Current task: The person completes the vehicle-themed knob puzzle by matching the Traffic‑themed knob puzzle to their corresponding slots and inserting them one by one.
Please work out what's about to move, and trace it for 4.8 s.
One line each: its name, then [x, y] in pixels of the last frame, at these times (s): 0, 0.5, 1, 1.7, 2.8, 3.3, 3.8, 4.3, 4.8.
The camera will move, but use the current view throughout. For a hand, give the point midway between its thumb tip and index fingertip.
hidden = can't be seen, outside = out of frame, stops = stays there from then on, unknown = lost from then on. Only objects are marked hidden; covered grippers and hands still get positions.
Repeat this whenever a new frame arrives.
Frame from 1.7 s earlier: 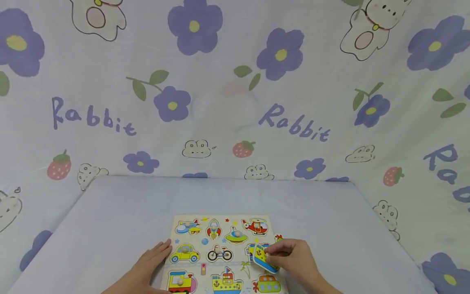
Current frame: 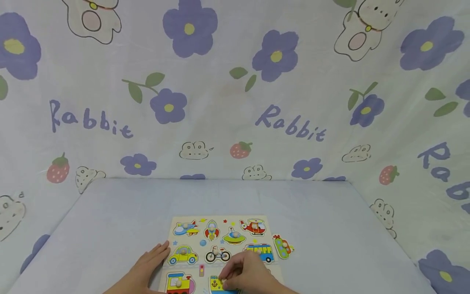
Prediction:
right hand: [227, 268] [228, 270] [228, 270] [229, 270] [283, 233] stops

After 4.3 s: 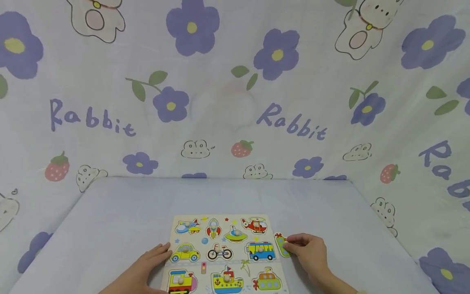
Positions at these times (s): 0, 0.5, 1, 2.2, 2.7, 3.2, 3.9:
green submarine puzzle piece: [284, 246] [284, 246] [283, 245] [269, 278] [268, 281] stops
right hand: [285, 233] [284, 233] [285, 233] [269, 260] [267, 264] stops

